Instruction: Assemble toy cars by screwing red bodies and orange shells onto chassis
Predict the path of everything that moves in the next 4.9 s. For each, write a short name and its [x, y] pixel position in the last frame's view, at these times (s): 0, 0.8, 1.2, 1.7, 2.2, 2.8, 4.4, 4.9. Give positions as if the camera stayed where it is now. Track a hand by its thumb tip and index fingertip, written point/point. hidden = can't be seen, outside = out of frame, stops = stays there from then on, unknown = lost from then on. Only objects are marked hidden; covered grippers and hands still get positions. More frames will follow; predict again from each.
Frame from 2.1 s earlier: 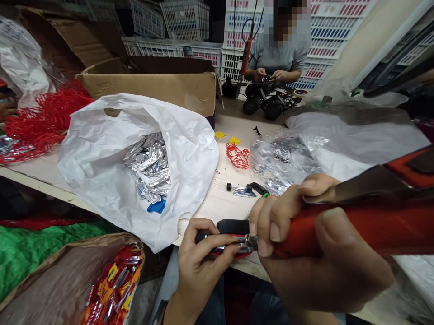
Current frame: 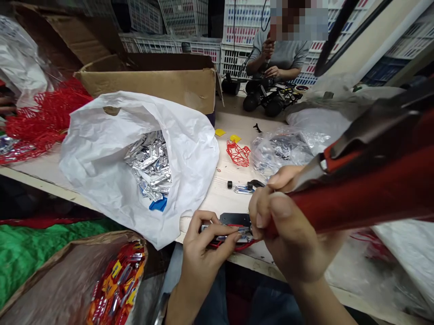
orange electric screwdriver: [359, 185] [396, 212] [405, 219] [406, 218] [382, 191] [329, 119] [431, 118] [431, 118]
left hand: [232, 227]/[234, 234] [232, 230]/[234, 231] [232, 231]/[234, 231] [232, 231]/[234, 232] [233, 234]/[225, 224] [233, 237]/[223, 224] unknown
right hand: [269, 195]/[272, 183] [335, 199]/[338, 193] [346, 204]/[348, 199] [334, 206]/[338, 200] unknown

